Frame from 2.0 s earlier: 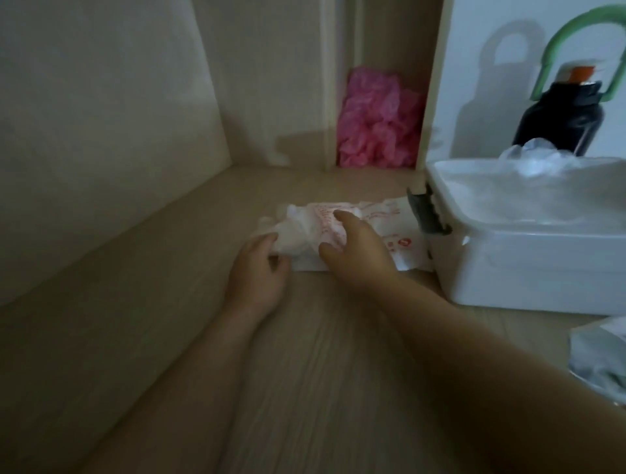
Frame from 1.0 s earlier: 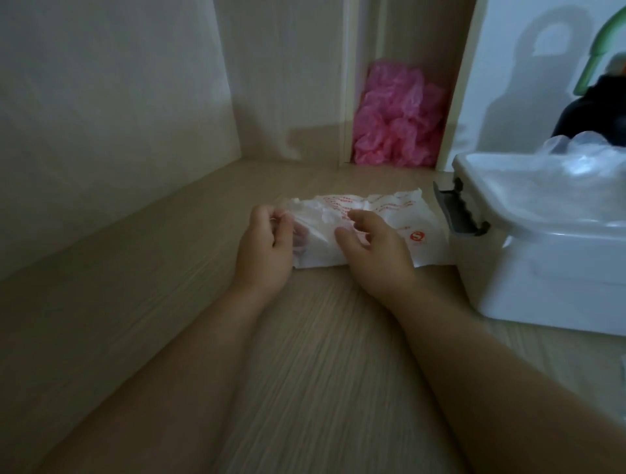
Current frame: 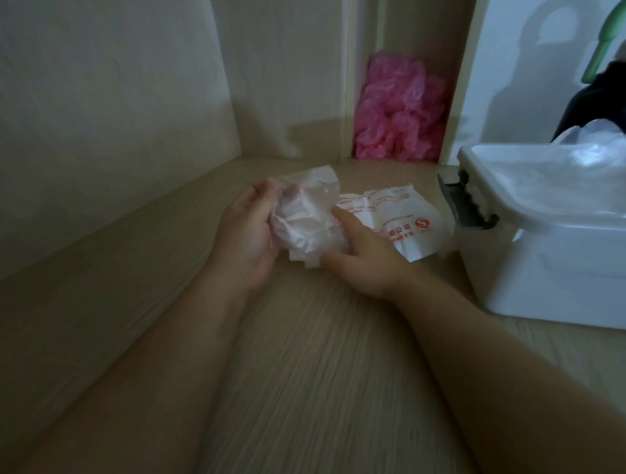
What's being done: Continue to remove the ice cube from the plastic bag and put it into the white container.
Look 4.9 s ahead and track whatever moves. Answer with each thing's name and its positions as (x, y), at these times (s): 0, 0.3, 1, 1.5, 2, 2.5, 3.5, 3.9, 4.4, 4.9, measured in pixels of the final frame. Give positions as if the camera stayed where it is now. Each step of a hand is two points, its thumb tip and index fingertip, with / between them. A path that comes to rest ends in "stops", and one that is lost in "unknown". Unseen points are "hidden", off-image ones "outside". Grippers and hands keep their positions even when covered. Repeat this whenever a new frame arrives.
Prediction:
white plastic bag with red print: (377, 220) (366, 211) (366, 211) (366, 211) (366, 211) (366, 211) (366, 211) (365, 217) (374, 218) (377, 214)
clear plastic glove: (305, 213) (316, 251) (326, 184) (451, 105) outside (614, 190) hidden hidden hidden hidden
left hand: (278, 179)/(292, 185) (296, 191)/(309, 205) (293, 169)/(297, 155) (328, 23)/outside (623, 179)/(620, 192) (589, 218)/(587, 197) (307, 189)/(305, 168) (307, 236)/(301, 244) (301, 241)/(305, 243) (289, 215)/(286, 220)
right hand: (311, 250)/(327, 200) (303, 230)/(333, 183) (373, 153)/(388, 108) (588, 68)/outside outside outside/(615, 149) (353, 188)/(341, 170) (323, 237)/(336, 209) (363, 213)/(359, 237) (359, 216)/(353, 216)

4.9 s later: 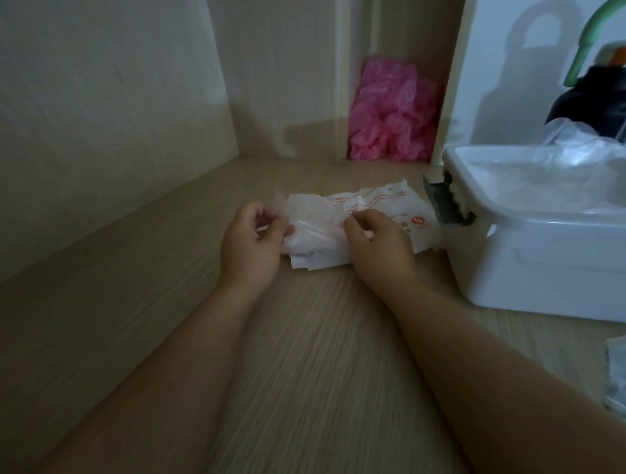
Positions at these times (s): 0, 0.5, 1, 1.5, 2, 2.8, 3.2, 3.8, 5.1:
white plastic bag with red print: (370, 213) (362, 214) (341, 253) (341, 253) (341, 253) (341, 253) (341, 253) (341, 253) (375, 228)
clear plastic glove: (313, 225) (297, 216) (274, 201) (294, 221) (296, 154) (571, 93) (605, 165) (582, 182) hidden
left hand: (283, 214)/(280, 219) (239, 193)/(251, 195) (252, 177)/(276, 177) (271, 165)/(298, 188) (290, 174)/(308, 183) (525, 93)/(526, 108) (600, 136)/(594, 110) (601, 197)/(547, 221) (294, 242)/(295, 247)
right hand: (350, 214)/(345, 215) (337, 221)/(341, 215) (298, 248)/(302, 192) (301, 220)/(306, 225) (345, 166)/(339, 184) outside/(625, 60) outside (608, 218)/(589, 204) (330, 213)/(332, 236)

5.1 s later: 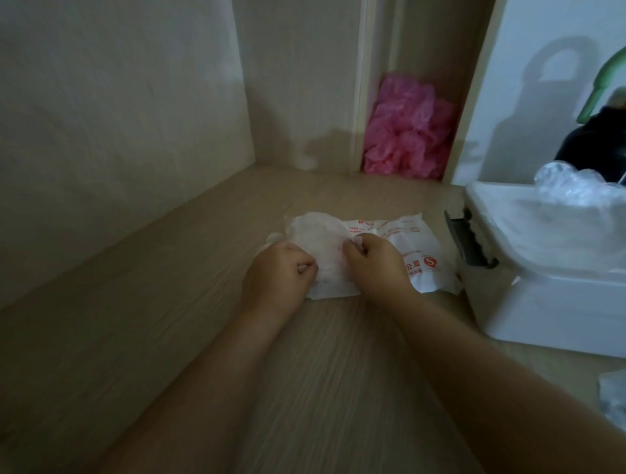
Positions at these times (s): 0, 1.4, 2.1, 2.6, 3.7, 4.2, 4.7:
white plastic bag with red print: (386, 246) (388, 250) (388, 250) (388, 250) (376, 244) (353, 262) (353, 262)
clear plastic glove: (321, 246) (508, 182) (593, 237) (581, 238) hidden hidden hidden
clear plastic glove: hidden hidden hidden hidden (316, 238) (304, 239) (383, 214)
left hand: (313, 262)/(313, 266) (463, 138)/(466, 143) (531, 256)/(540, 249) (567, 189)/(566, 183) (301, 234)/(304, 236) (299, 199)/(303, 201) (415, 137)/(414, 117)
right hand: (348, 237)/(349, 259) (596, 100)/(585, 118) (619, 232)/(611, 207) (587, 206)/(578, 177) (337, 236)/(333, 249) (322, 230)/(324, 191) (442, 112)/(428, 132)

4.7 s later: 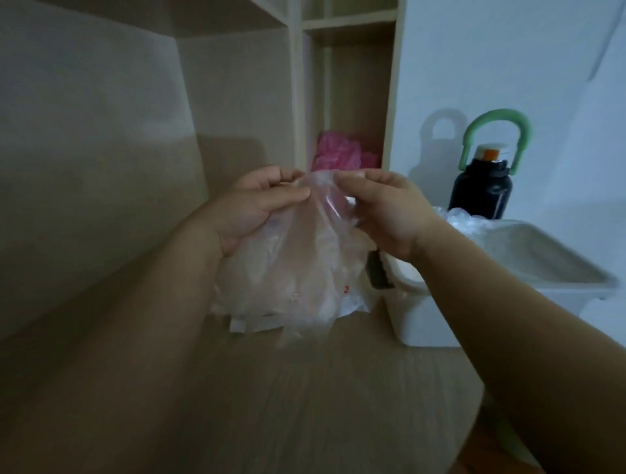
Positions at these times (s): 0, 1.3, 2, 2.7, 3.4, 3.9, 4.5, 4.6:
white plastic bag with red print: (303, 298) (303, 298) (303, 298) (318, 278) (321, 288) (323, 306) stops
clear plastic glove: (298, 254) (446, 253) hidden hidden hidden hidden hidden hidden
clear plastic glove: hidden hidden hidden (263, 282) (240, 268) (273, 236) (397, 201) (421, 212)
left hand: (313, 198)/(312, 183) (427, 276)/(411, 267) (234, 284)/(236, 269) (267, 299)/(258, 282) (200, 235)/(206, 226) (240, 199)/(259, 202) (358, 153)/(358, 167) (397, 195)/(409, 200)
right hand: (329, 179)/(325, 192) (475, 288)/(461, 259) (264, 273)/(261, 253) (283, 269)/(287, 289) (250, 293)/(264, 290) (336, 147)/(288, 186) (403, 167)/(411, 153) (426, 170)/(439, 148)

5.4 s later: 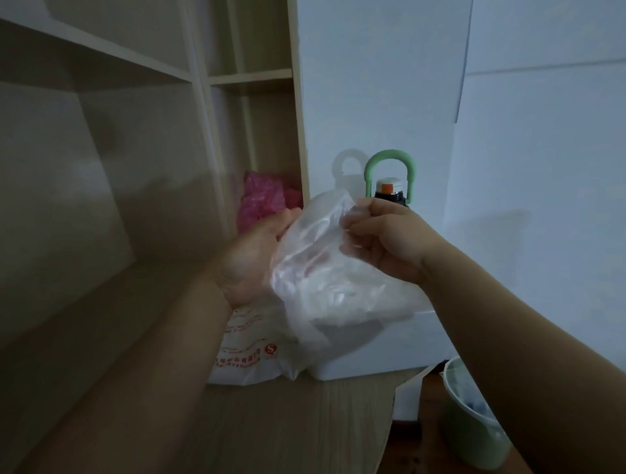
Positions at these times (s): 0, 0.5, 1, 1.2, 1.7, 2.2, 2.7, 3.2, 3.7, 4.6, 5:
white plastic bag with red print: (249, 347) (249, 347) (249, 347) (249, 347) (249, 347) (249, 347) (261, 329) (268, 326) (263, 327) (253, 335) (237, 372)
clear plastic glove: (318, 264) (340, 280) (376, 276) (380, 276) (365, 282) hidden hidden hidden hidden hidden hidden
clear plastic glove: hidden hidden hidden hidden hidden hidden (182, 341) (187, 338) (182, 349) (146, 362) (133, 313)
left hand: (315, 225)/(332, 221) (330, 244)/(328, 194) (361, 275)/(354, 274) (354, 286)/(342, 287) (353, 299)/(348, 278) (160, 320)/(165, 308) (172, 363)/(176, 359) (188, 359)/(189, 341) (175, 344)/(176, 342) (117, 315)/(128, 328) (89, 246)/(105, 255)
right hand: (342, 231)/(337, 212) (328, 225)/(332, 225) (421, 269)/(426, 267) (416, 249)/(419, 227) (373, 295)/(373, 260) (190, 311)/(191, 300) (205, 330)/(202, 349) (197, 332)/(196, 348) (199, 336)/(206, 347) (164, 364)/(165, 337) (140, 329)/(160, 277)

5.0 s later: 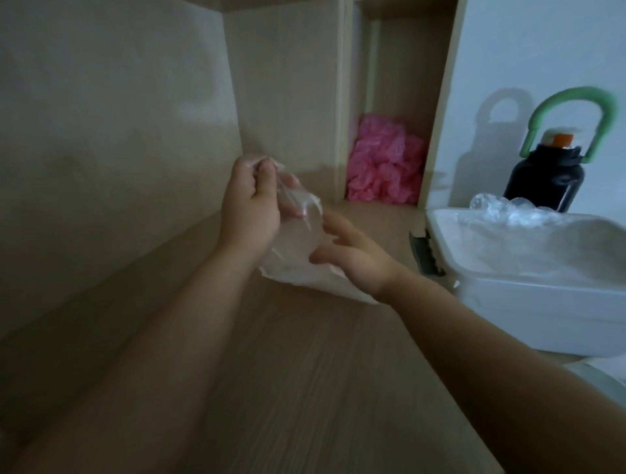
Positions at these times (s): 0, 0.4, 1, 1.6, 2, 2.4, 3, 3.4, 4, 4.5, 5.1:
white plastic bag with red print: (328, 279) (328, 279) (328, 279) (328, 279) (328, 279) (328, 279) (339, 293) (353, 290) (366, 296) (366, 290) (352, 299)
clear plastic glove: (295, 230) (330, 228) (506, 193) (570, 241) (515, 251) (493, 244) hidden hidden hidden hidden hidden
clear plastic glove: hidden hidden hidden hidden hidden hidden hidden (299, 285) (319, 278) (311, 283) (318, 239)
left hand: (264, 158)/(279, 168) (315, 126)/(332, 141) (421, 171)/(421, 172) (539, 254)/(532, 261) (477, 259)/(467, 262) (457, 212)/(463, 217) (265, 301)/(261, 284) (285, 288)/(285, 283) (321, 294)/(315, 285) (294, 267)/(295, 269) (305, 214)/(315, 214)
right hand: (300, 246)/(309, 202) (361, 168)/(362, 197) (578, 169)/(569, 177) (587, 195)/(598, 193) (553, 288)/(537, 271) (498, 206)/(498, 197) (280, 314)/(289, 282) (321, 274)/(318, 290) (333, 263)/(332, 283) (329, 273)/(324, 280) (336, 205)/(328, 216)

